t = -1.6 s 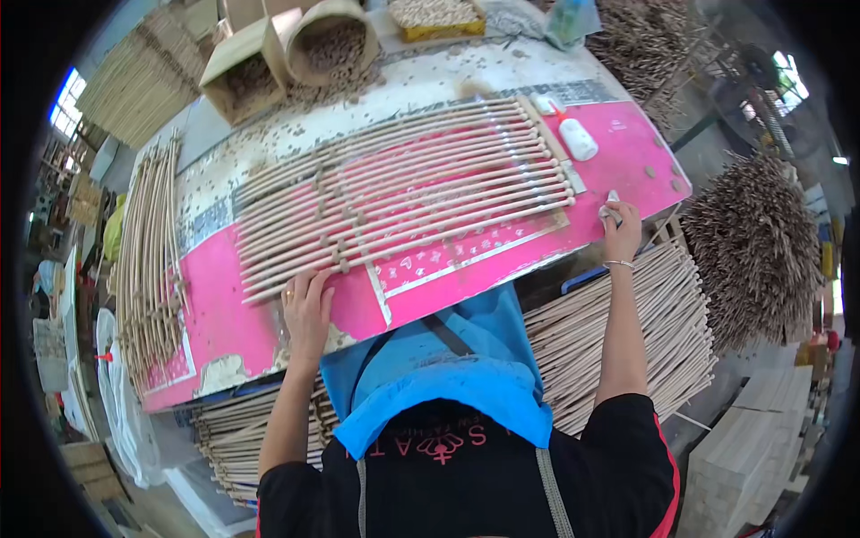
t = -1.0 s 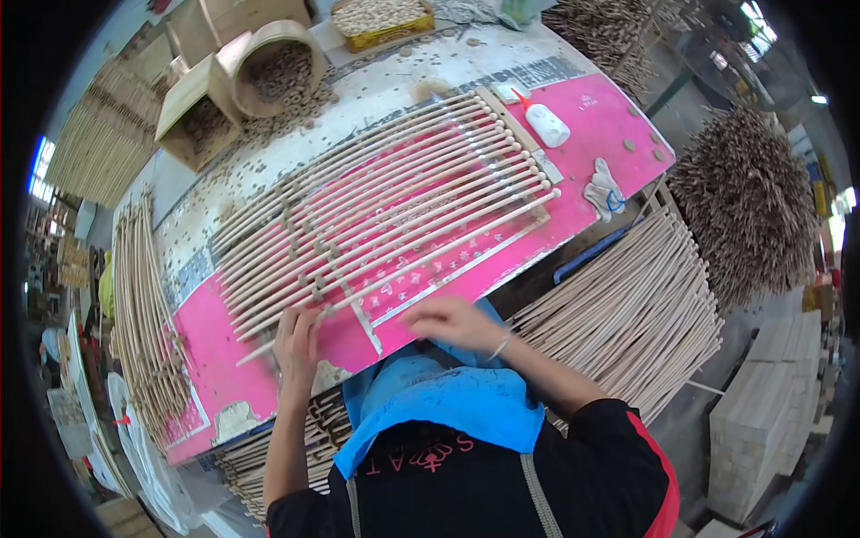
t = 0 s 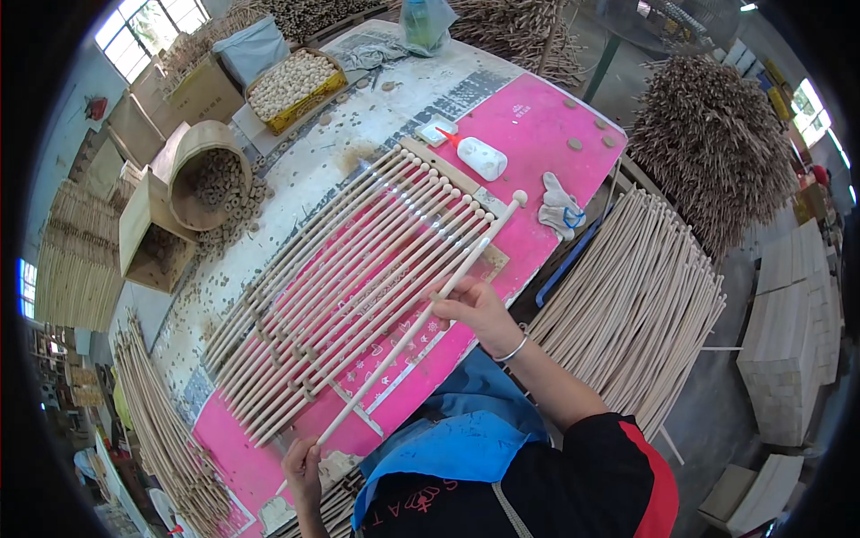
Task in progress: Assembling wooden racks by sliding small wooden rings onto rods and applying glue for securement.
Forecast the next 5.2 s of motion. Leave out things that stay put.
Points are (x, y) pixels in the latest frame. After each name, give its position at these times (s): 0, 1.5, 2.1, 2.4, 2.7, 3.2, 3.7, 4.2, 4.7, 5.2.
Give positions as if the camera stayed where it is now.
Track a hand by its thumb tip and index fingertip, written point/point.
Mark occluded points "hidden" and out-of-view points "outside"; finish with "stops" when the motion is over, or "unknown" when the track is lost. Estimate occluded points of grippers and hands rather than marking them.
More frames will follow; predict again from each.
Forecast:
ball-tipped wooden rod with ring: (406, 338) (402, 356) stops
ball-tipped wooden rod with ring: (376, 330) (376, 330) (376, 330) (376, 330) (381, 333) (394, 348) (387, 352) (385, 366) (381, 370) (411, 371)
left hand: (316, 448)/(318, 441) (331, 423)/(326, 418) (338, 407)/(331, 402) (323, 394)/(314, 384) (323, 390)/(318, 384) (325, 417)/(318, 408) (362, 395)/(331, 358) (348, 419)/(334, 392) (349, 417)/(346, 402) (400, 389)/(399, 374)
right hand: (436, 306)/(425, 293) (499, 261)/(500, 272) (496, 265)/(497, 244) (497, 264)/(495, 244) (507, 266)/(506, 253) (422, 303)/(413, 315) (372, 360)/(363, 364) (425, 317)/(411, 303) (448, 308)/(437, 298) (506, 284)/(502, 279)

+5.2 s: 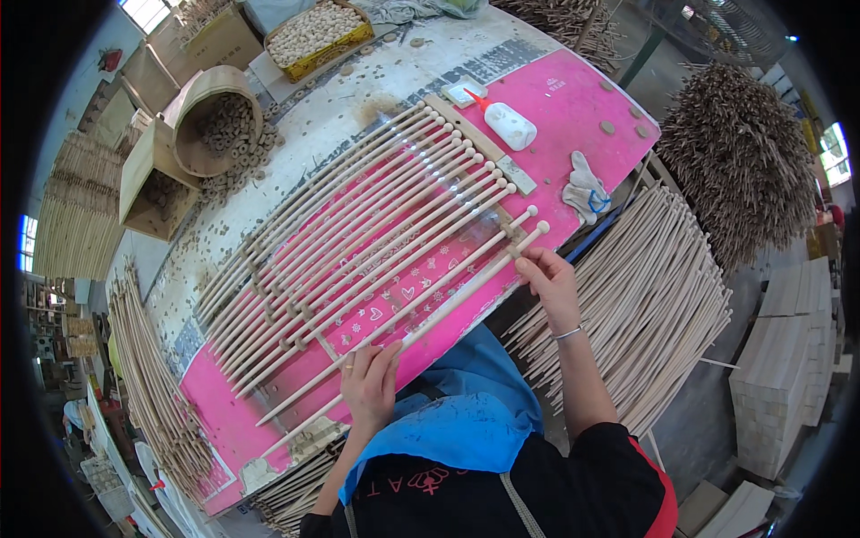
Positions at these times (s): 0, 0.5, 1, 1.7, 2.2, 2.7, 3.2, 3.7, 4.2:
ball-tipped wooden rod with ring: (375, 291) (375, 291) (378, 290) (392, 315) (382, 324) (384, 331) (381, 335) (378, 336) (384, 311)
left hand: (394, 359)/(395, 344) (405, 342)/(407, 325) (340, 327)/(338, 309) (326, 374)/(319, 352) (362, 363)/(351, 342) (355, 377)/(351, 351) (348, 375)/(348, 355) (352, 366)/(352, 347) (372, 325)/(377, 304)
right hand: (518, 260)/(514, 255) (522, 256)/(529, 253) (532, 257)/(534, 254) (419, 279)/(407, 290) (362, 327)/(357, 339) (411, 296)/(402, 285) (442, 277)/(432, 266) (456, 270)/(451, 264) (483, 229)/(498, 236)

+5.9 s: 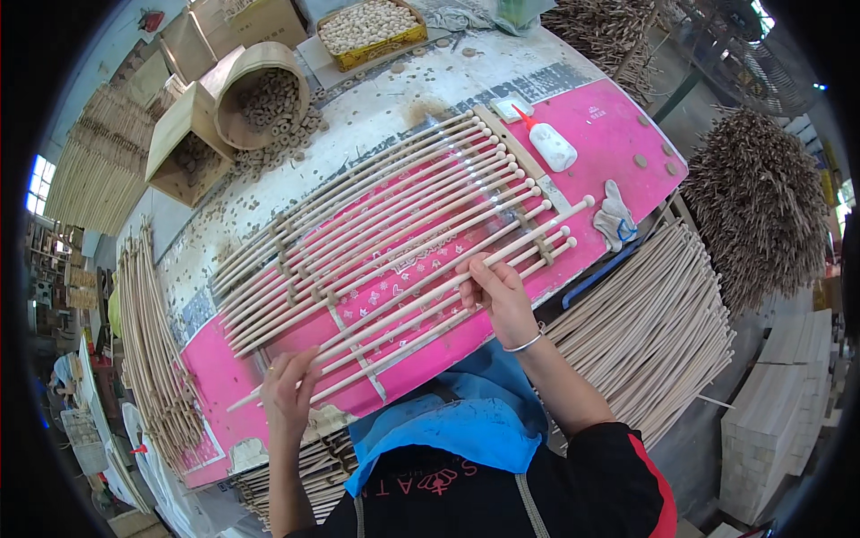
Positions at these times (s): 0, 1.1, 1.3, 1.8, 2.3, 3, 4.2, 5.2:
ball-tipped wooden rod with ring: (413, 305) (407, 326) (405, 330) (406, 329) (414, 316) (414, 305) stops
ball-tipped wooden rod with ring: (384, 268) (384, 268) (384, 268) (384, 268) (384, 268) (384, 268) (384, 268) (399, 293)
left hand: (319, 374)/(313, 348) (380, 354)/(374, 315) (377, 357)/(380, 333) (385, 351)/(390, 334) (409, 326)/(416, 308) (420, 303)/(428, 287) (419, 343)/(422, 311) (355, 324)/(362, 301)
right hand: (475, 260)/(456, 272) (472, 288)/(465, 274) (491, 276)/(487, 262) (513, 275)/(506, 267) (548, 260)/(554, 270) (558, 250)/(557, 248) (563, 251)/(566, 226) (453, 261)/(435, 267)

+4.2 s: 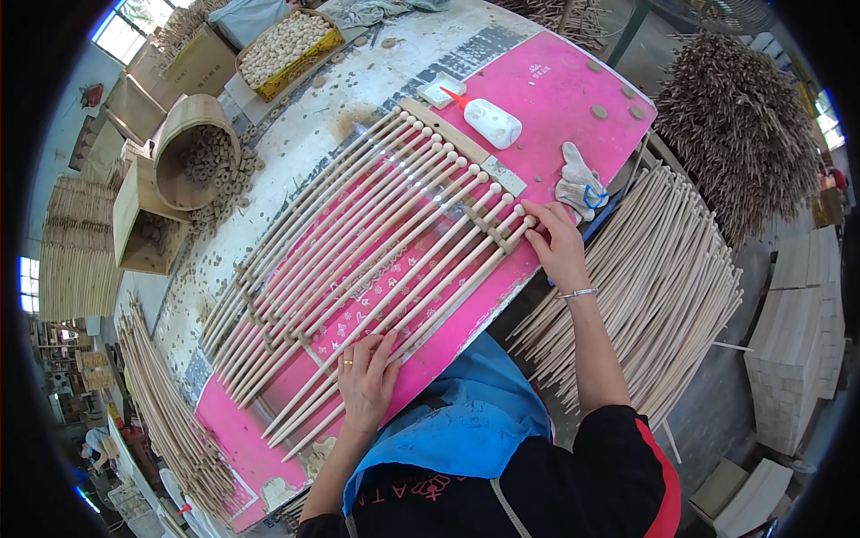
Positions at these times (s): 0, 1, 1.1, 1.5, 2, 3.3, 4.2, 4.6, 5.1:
ball-tipped wooden rod with ring: (361, 289) (371, 314) (377, 312) (373, 339) (376, 345) (369, 338) (363, 294) stops
ball-tipped wooden rod with ring: (356, 281) (356, 281) (356, 281) (356, 281) (356, 281) (356, 281) (356, 281) (345, 281) (379, 314)
left hand: (397, 362)/(391, 332) (327, 362)/(325, 340) (317, 382)/(303, 355) (343, 394)/(332, 385) (349, 392)/(344, 385) (353, 356)/(351, 340) (377, 288)/(375, 272) (345, 293)/(349, 272) (318, 389)/(295, 357)
right hand: (529, 232)/(525, 205) (402, 280)/(388, 289) (409, 268)/(395, 284) (365, 336)/(359, 347) (393, 316)/(384, 300) (454, 256)/(451, 254) (492, 238)/(483, 229) (474, 257)/(465, 251) (415, 263)/(400, 276)

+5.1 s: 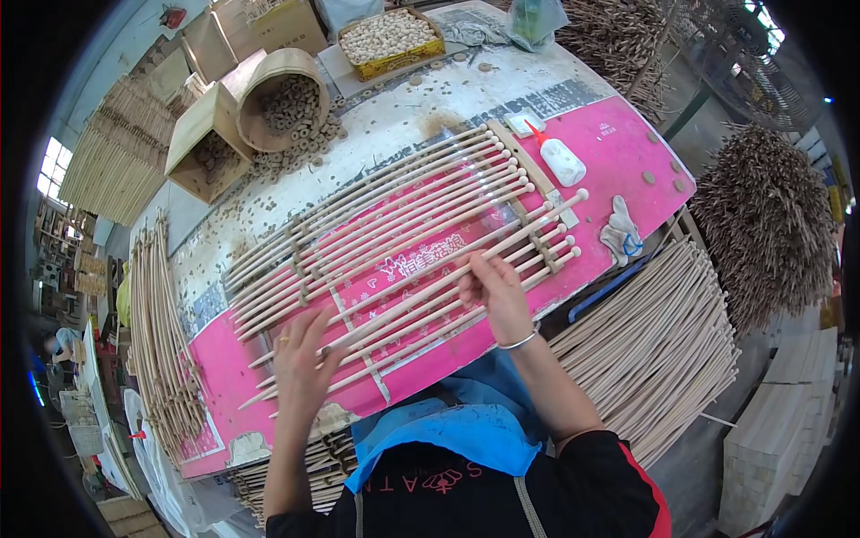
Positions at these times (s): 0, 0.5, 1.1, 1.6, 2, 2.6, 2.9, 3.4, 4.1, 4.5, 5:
ball-tipped wooden rod with ring: (417, 301) (404, 313) (399, 327) (391, 330) (387, 334) (392, 322) (397, 284) stops
ball-tipped wooden rod with ring: (383, 258) (383, 258) (383, 258) (383, 258) (383, 258) (383, 258) (383, 258) (383, 258) (386, 259) (398, 299) (420, 303)
left hand: (344, 349)/(335, 311) (355, 355)/(341, 345) (381, 350)/(380, 339) (366, 357)/(364, 344) (372, 350)/(371, 336) (383, 327)/(384, 314) (408, 278)/(407, 266) (422, 263)/(420, 257) (386, 259)/(399, 240) (386, 315)/(395, 281) (328, 368)/(318, 339)
right hand: (477, 257)/(458, 265) (460, 273)/(442, 282) (417, 316)/(407, 304) (462, 275)/(452, 265) (469, 276)/(463, 262) (492, 263)/(492, 263) (533, 231)/(536, 237) (545, 244)/(541, 241) (529, 260)/(523, 256) (467, 254)/(451, 263) (488, 249)/(472, 263)

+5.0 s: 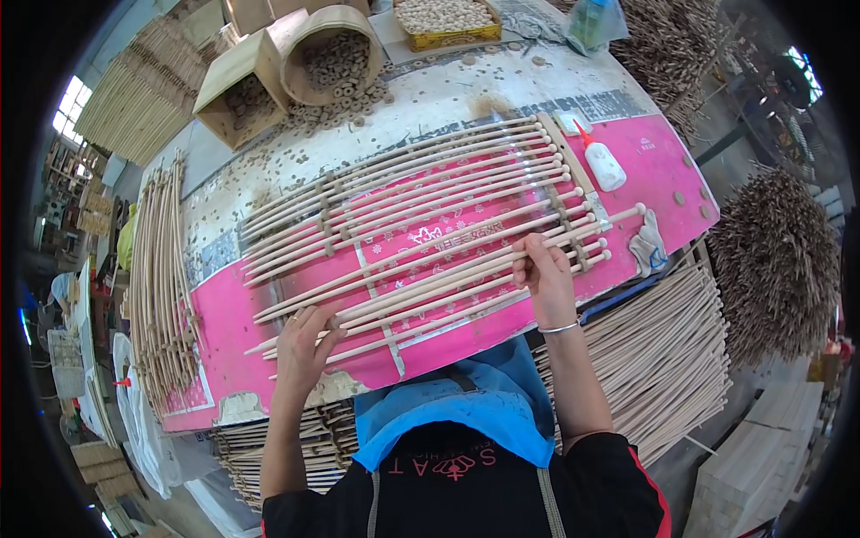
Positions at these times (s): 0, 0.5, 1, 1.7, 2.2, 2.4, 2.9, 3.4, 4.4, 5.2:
ball-tipped wooden rod with ring: (447, 280) (425, 301) (417, 308) (415, 303) (420, 285) (397, 255) (423, 225) stops
left hand: (346, 333)/(340, 302) (414, 312)/(411, 259) (393, 332)/(398, 304) (391, 324)/(401, 303) (398, 302)/(407, 282) (401, 254)/(409, 238) (439, 229)/(450, 215) (437, 232)/(446, 217) (410, 209)/(424, 193) (391, 224)/(404, 205)
right hand: (531, 237)/(513, 248) (445, 290)/(434, 280) (515, 252)/(504, 244) (523, 259)/(517, 257) (534, 238)/(530, 245) (523, 238)/(527, 226) (490, 248)/(493, 225) (493, 250)/(494, 228) (488, 216)/(482, 213) (488, 213)/(485, 211)

